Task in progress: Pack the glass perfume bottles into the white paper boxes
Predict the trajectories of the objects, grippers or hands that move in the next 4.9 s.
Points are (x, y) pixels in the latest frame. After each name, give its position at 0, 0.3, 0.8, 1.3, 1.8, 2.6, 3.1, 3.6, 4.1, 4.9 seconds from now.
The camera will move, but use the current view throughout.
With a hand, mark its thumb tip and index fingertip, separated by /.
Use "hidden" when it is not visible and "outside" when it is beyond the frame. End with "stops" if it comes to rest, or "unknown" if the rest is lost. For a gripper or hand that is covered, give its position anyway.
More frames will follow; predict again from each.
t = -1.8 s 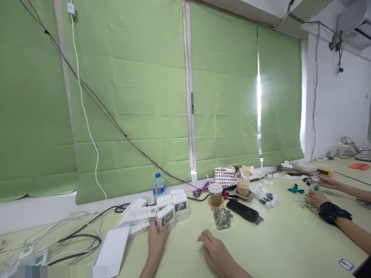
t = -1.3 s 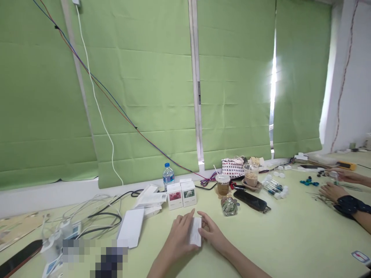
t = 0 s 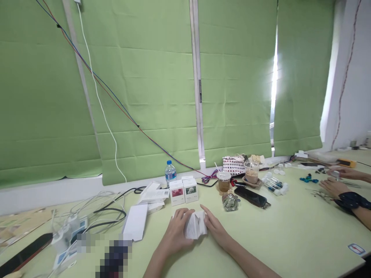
white perfume box with green floral picture: (194, 225) (194, 223) (192, 222) (176, 215) (185, 213) (191, 212) (197, 210) (190, 206) (189, 207) (149, 188)
white cardboard insert: hidden hidden (203, 219) (203, 218) (209, 213) (209, 213) (209, 213) (209, 213) (209, 213) (205, 215)
left hand: (191, 239)/(197, 214) (192, 235)/(193, 210) (189, 233)/(199, 209) (173, 225)/(176, 201) (179, 209)/(186, 205) (189, 215)/(187, 214) (193, 216)/(196, 217) (188, 212)/(190, 211) (190, 213)/(187, 207) (199, 225)/(195, 208)
right hand: (204, 218)/(200, 205) (204, 217)/(201, 216) (200, 222)/(203, 222) (216, 214)/(219, 218) (202, 225)/(199, 215) (197, 233)/(194, 225) (201, 231)/(192, 232) (195, 232)/(188, 225) (206, 221)/(202, 211) (223, 217)/(217, 217)

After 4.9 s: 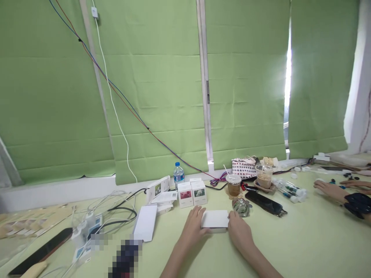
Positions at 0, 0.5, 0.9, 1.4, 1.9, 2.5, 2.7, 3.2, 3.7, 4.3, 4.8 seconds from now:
white cardboard insert: (215, 220) (214, 219) (213, 222) (212, 227) (213, 226) (207, 221) (207, 221) (207, 221) (207, 221) (205, 233) (161, 197)
clear greenish glass perfume bottle: hidden (209, 221) (209, 223) (212, 228) (210, 228) (228, 230) (248, 227) (245, 210) (244, 211) stops
left hand: (208, 230)/(204, 211) (206, 218)/(205, 211) (207, 231)/(203, 211) (211, 239)/(217, 221) (209, 238)/(213, 218) (239, 239)/(229, 223) (257, 233)/(246, 219) (247, 220)/(243, 211) (243, 224)/(241, 210) (201, 235)/(202, 222) (157, 197)/(153, 197)
right hand: (234, 222)/(227, 222) (219, 219)/(214, 213) unknown

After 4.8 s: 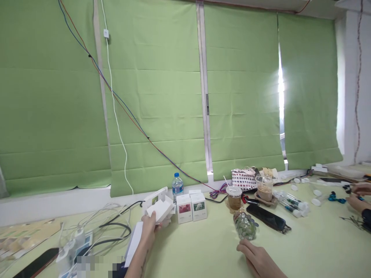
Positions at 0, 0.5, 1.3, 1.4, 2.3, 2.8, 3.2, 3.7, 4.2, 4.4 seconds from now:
white cardboard insert: (161, 210) (152, 207) stops
white perfume box with red picture: (184, 209) (184, 209) (187, 213) (188, 226) (206, 248) (209, 247) (205, 245) (196, 242) (177, 238) (184, 225)
right hand: (249, 256)/(236, 253) (247, 260)/(234, 258) (222, 261)/(214, 255) (216, 256)/(210, 241) (211, 262)/(207, 233) (219, 240)/(215, 222) (216, 244)/(213, 244) (213, 242)/(221, 252) (225, 239)/(228, 243) (226, 238)/(231, 244)

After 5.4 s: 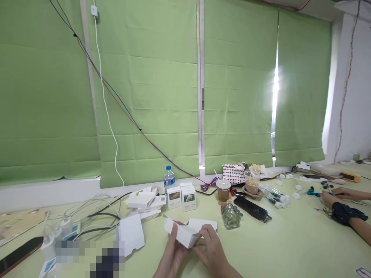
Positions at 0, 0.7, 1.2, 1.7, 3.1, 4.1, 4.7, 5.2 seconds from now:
white perfume box with red picture: (183, 234) (177, 231) (182, 229) (186, 233) (124, 207) stops
white cardboard insert: (204, 225) (204, 225) (204, 225) (204, 225) (197, 227) (171, 225) (151, 197) (151, 197)
pink glass perfume bottle: hidden hidden hidden hidden (193, 230) (201, 240) stops
left hand: (179, 224)/(183, 224) (175, 222)/(172, 224) (181, 225)/(170, 221) (184, 227)/(178, 226) (185, 223)/(188, 223) (155, 212)/(157, 218) (162, 207)/(163, 198) (204, 254)/(206, 225)
right hand: (198, 244)/(197, 238) (190, 261)/(190, 242) (203, 241)/(195, 228) (196, 253)/(197, 229) (214, 218)/(215, 215) (213, 239)/(211, 241) (214, 240)/(209, 242) (214, 244)/(211, 247)

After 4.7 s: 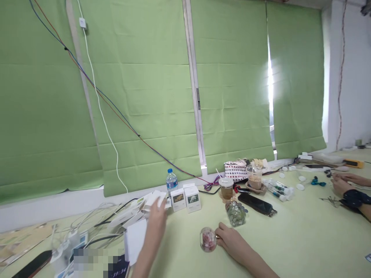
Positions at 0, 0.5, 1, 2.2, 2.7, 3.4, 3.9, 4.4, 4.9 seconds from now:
pink glass perfume bottle: (208, 239) (210, 239) (206, 232) (241, 220) (240, 218) (240, 221) stops
white perfume box with dark green picture: (193, 200) (193, 200) (193, 200) (193, 200) (193, 200) (192, 197) (196, 203) (205, 237) (196, 232)
left hand: (166, 210)/(167, 201) (212, 253)/(212, 223) (204, 235)/(210, 224) (241, 230)/(240, 223) (240, 227)/(227, 208) (192, 199)/(186, 197) (201, 209)/(196, 205) (211, 240)/(201, 218) (198, 243)/(202, 222)
right hand: (220, 238)/(216, 240) (220, 242)/(218, 245) (216, 231)/(213, 229) (253, 221)/(250, 214) (257, 221)/(251, 210) (212, 233)/(201, 225) (210, 215)/(208, 206) (213, 217)/(200, 219) (203, 234)/(201, 218)

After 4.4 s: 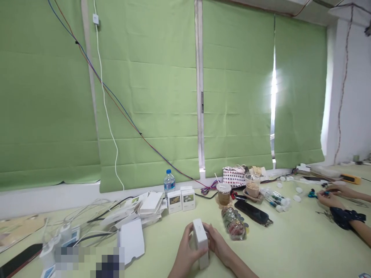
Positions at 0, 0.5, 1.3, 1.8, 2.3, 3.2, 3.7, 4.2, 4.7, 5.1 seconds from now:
white perfume box with dark green picture: (201, 242) (191, 237) (189, 234) (180, 227) (165, 216) (182, 226) (184, 227) (186, 228) (183, 225) (181, 226)
white cardboard insert: hidden hidden hidden (200, 231) (201, 228) (203, 223) stops
left hand: (206, 246)/(197, 223) (193, 248)/(197, 227) (188, 239)/(196, 217) (179, 230)/(192, 217) (164, 222)/(170, 206) (178, 221)/(182, 217) (182, 222)/(184, 222) (183, 222)/(184, 221) (181, 222)/(181, 221) (176, 221)/(180, 220)
right hand: (210, 223)/(197, 224) (198, 239)/(197, 222) (201, 234)/(199, 231) (201, 231)/(200, 237) unknown

